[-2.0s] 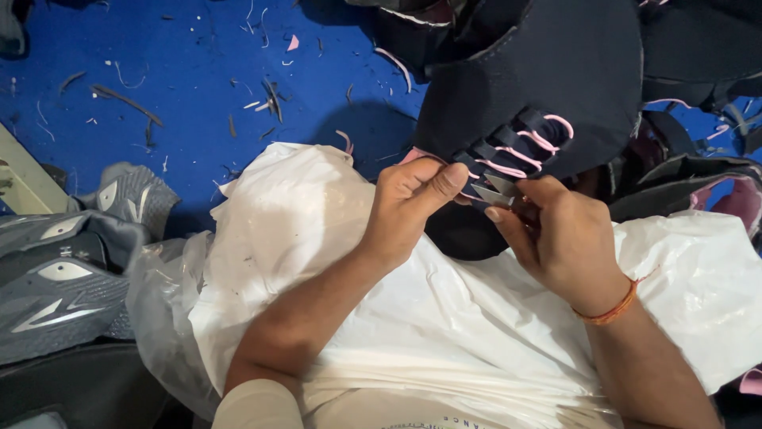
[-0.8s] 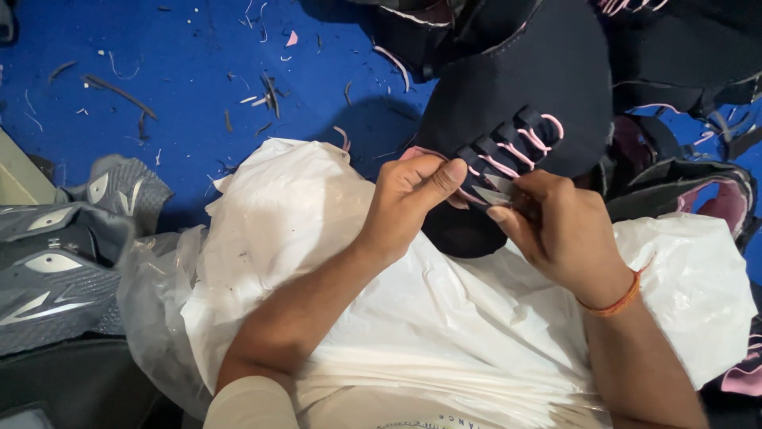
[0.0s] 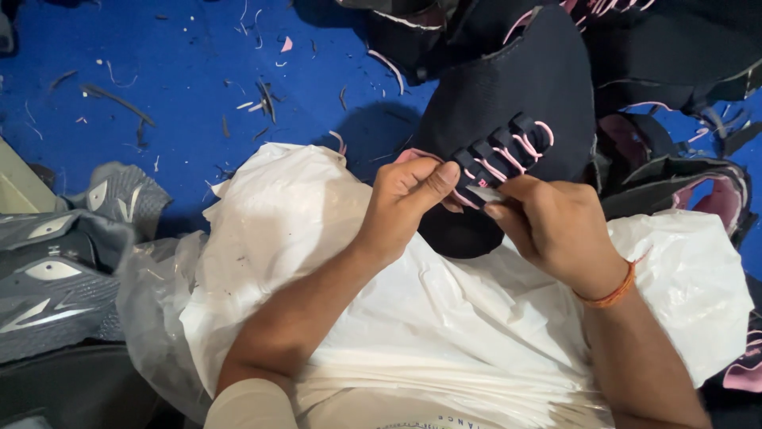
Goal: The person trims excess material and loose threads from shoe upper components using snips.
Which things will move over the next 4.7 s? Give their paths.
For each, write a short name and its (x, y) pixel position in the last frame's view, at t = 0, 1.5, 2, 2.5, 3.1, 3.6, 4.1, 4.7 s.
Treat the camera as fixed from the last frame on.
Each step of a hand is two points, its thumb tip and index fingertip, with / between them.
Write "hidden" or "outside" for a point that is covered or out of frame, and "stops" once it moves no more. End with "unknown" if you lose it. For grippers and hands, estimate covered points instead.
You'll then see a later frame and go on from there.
red-handled metal thread snips: (493, 197) (534, 221) (520, 209) (653, 139) (605, 175) (560, 161) (590, 163) (570, 144)
navy shoe upper with pink laces: (506, 116) (477, 247) (434, 241) (507, 152) (486, 159) (474, 173) (482, 171) (465, 113)
left hand: (454, 170)/(464, 194) (490, 237)/(498, 178) (409, 139)/(415, 136) (424, 175)/(441, 141) (444, 192)/(435, 149) (440, 177)/(453, 143) (437, 177)/(454, 152) (431, 148)/(449, 144)
right hand: (490, 212)/(507, 195) (497, 241)/(514, 222) (486, 224)/(504, 204) (612, 134)/(607, 145) (546, 198)/(567, 189) (527, 174)/(529, 182) (546, 174)/(545, 149) (575, 133)/(560, 159)

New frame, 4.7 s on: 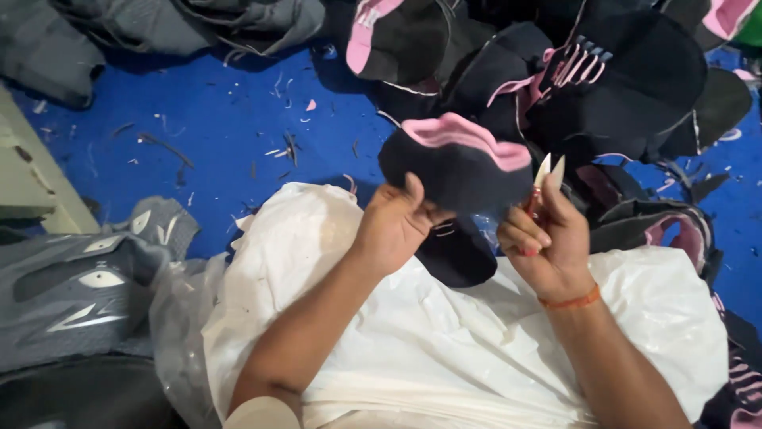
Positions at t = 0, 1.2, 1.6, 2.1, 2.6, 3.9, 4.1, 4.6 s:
red-handled metal thread snips: (543, 191) (581, 177) hidden hidden hidden hidden hidden hidden
navy shoe upper with pink laces: (455, 167) (485, 191) (485, 194) hidden hidden hidden hidden hidden
navy shoe upper with pink laces: (456, 250) (456, 250) (456, 250) (456, 250) (468, 243) (587, 178) (606, 174) (528, 207)
left hand: (428, 195)/(443, 192) (440, 202)/(428, 153) (448, 206)/(442, 166) (380, 145)/(386, 145) (457, 243)/(472, 206) (472, 183)/(468, 192) (393, 169)/(398, 178) (495, 216)/(480, 188)
right hand: (547, 183)/(536, 203) (542, 200)/(537, 190) (538, 203)/(534, 197) unknown

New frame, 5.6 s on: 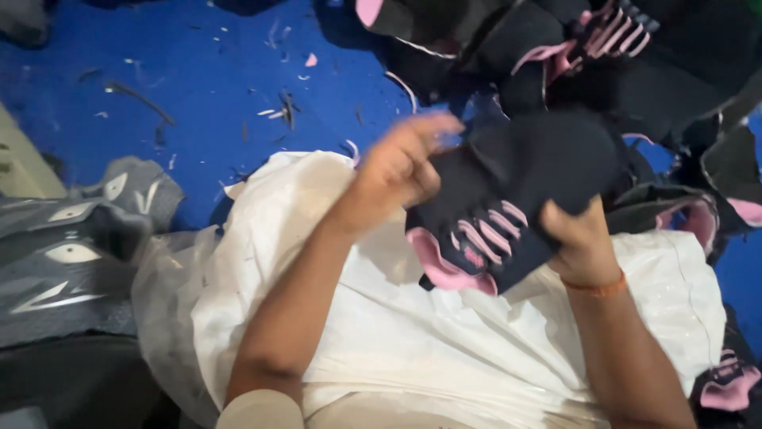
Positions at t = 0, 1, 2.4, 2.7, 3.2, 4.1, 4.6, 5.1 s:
red-handled metal thread snips: hidden (602, 190) (577, 165) (500, 188) (510, 189) (502, 193) (495, 200) (487, 200)
navy shoe upper with pink laces: (512, 200) (516, 170) (508, 89) (528, 95) (542, 100) (544, 107) (538, 112) (535, 123)
left hand: (436, 165)/(434, 116) (452, 170)/(450, 152) (448, 170)/(438, 118) (454, 175)/(449, 136) (466, 180)/(462, 146) (461, 187)/(458, 154) (457, 179)/(458, 144) (459, 184)/(466, 153)
right hand: (550, 211)/(539, 159) (561, 198)/(549, 155) (587, 177)/(581, 151) (487, 202)/(516, 175) (497, 204)/(521, 177) (492, 201)/(516, 179) (486, 214)/(506, 187) (481, 216)/(509, 195)

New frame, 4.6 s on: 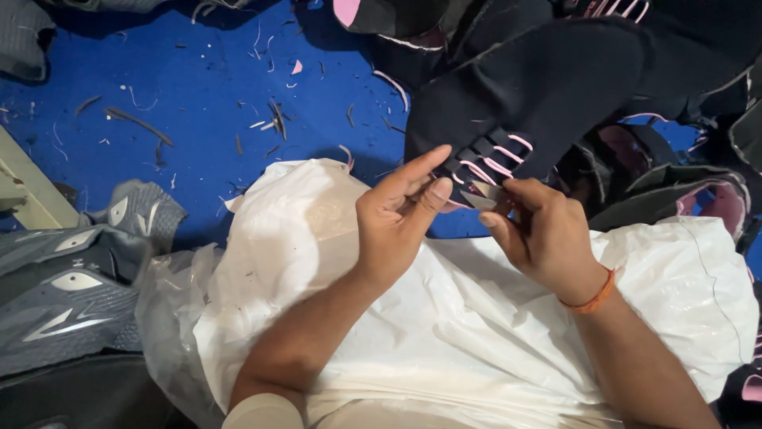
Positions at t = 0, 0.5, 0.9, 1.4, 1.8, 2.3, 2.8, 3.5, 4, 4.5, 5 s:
red-handled metal thread snips: (493, 200) (482, 203) (484, 204) (531, 191) (557, 193) (594, 195) (614, 176) (625, 159) (614, 177) (620, 172) (608, 153)
navy shoe upper with pink laces: (518, 113) (518, 124) (514, 130) (520, 122) (507, 105) (526, 129) (537, 134) (515, 134) (499, 156) (497, 175) (496, 169)
left hand: (444, 185)/(445, 148) (448, 190)/(455, 156) (450, 194)/(460, 161) (443, 185)/(450, 149) (437, 182)/(420, 130) (459, 196)/(433, 134) (466, 224)/(455, 153) (424, 164)/(439, 123) (442, 216)/(453, 144) (454, 232)/(468, 185) (463, 224)/(479, 174)
right hand: (484, 216)/(505, 186) (477, 219)/(504, 197) (477, 222)/(503, 196) (523, 205)/(539, 183) (572, 191)/(606, 165) (543, 191)/(552, 177) (568, 176)/(567, 180) (591, 157)/(582, 158) (565, 167)/(572, 164) (574, 167)/(575, 166) (563, 159)/(568, 152)

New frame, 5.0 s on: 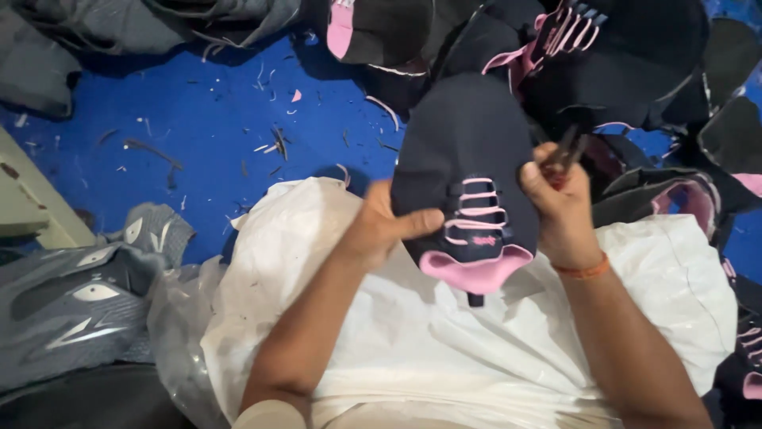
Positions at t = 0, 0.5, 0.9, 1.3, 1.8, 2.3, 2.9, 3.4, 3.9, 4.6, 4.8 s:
red-handled metal thread snips: (562, 161) (550, 165) (541, 168) (655, 146) (679, 150) outside hidden hidden hidden (571, 178) (578, 165)
navy shoe upper with pink laces: (467, 181) (462, 190) (472, 187) (636, 85) (646, 79) outside hidden hidden hidden hidden hidden
navy shoe upper with pink laces: (613, 54) (613, 54) (613, 54) (613, 54) (613, 54) (613, 54) (613, 54) (613, 54) (612, 53) (480, 182) (481, 173)
left hand: (439, 229)/(451, 186) (436, 212)/(440, 174) (442, 182)/(458, 153) (439, 171)/(442, 150) (437, 171)/(443, 160) (434, 173)/(437, 163) (438, 175)/(438, 167) (436, 177)/(437, 167) (447, 183)/(451, 175) (409, 223)/(451, 190) (444, 214)/(448, 195)
right hand: (525, 170)/(529, 164) (506, 216)/(490, 166) (513, 186)/(486, 165) (645, 117)/(625, 86) (665, 120)/(648, 91) outside outside (584, 73)/(616, 54) (596, 77)/(630, 64) (535, 186)/(546, 120) (532, 169)/(543, 124)

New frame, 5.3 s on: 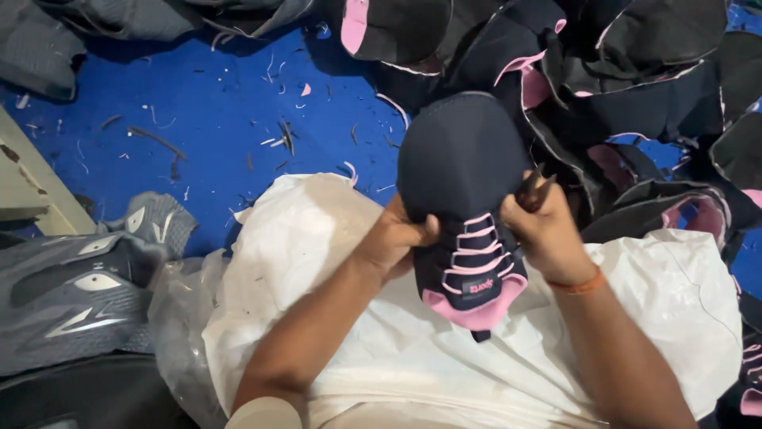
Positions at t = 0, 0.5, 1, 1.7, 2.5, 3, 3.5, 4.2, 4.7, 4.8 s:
red-handled metal thread snips: (533, 192) (562, 188) (596, 192) (571, 194) (566, 194) (591, 181) (603, 183) (607, 192) (600, 203) (592, 204)
navy shoe upper with pink laces: (464, 209) (468, 198) (496, 183) (482, 204) (486, 198) (490, 190) (502, 196) (496, 193) stops
left hand: (438, 217)/(449, 186) (421, 190)/(430, 164) (438, 211)/(429, 194) (452, 219)/(437, 218) (458, 232)/(449, 228) (440, 208)/(438, 201) (431, 243)/(442, 236) (449, 241)/(444, 221) (448, 226)/(443, 217) (452, 231)/(443, 220)
right hand: (504, 200)/(497, 187) (526, 229)/(504, 166) (527, 215)/(526, 160) (509, 225)/(504, 176) (509, 216)/(506, 183) (528, 214)/(525, 166) (545, 211)/(543, 153) (544, 220)/(540, 164) (542, 231)/(538, 161) (540, 233)/(533, 166)

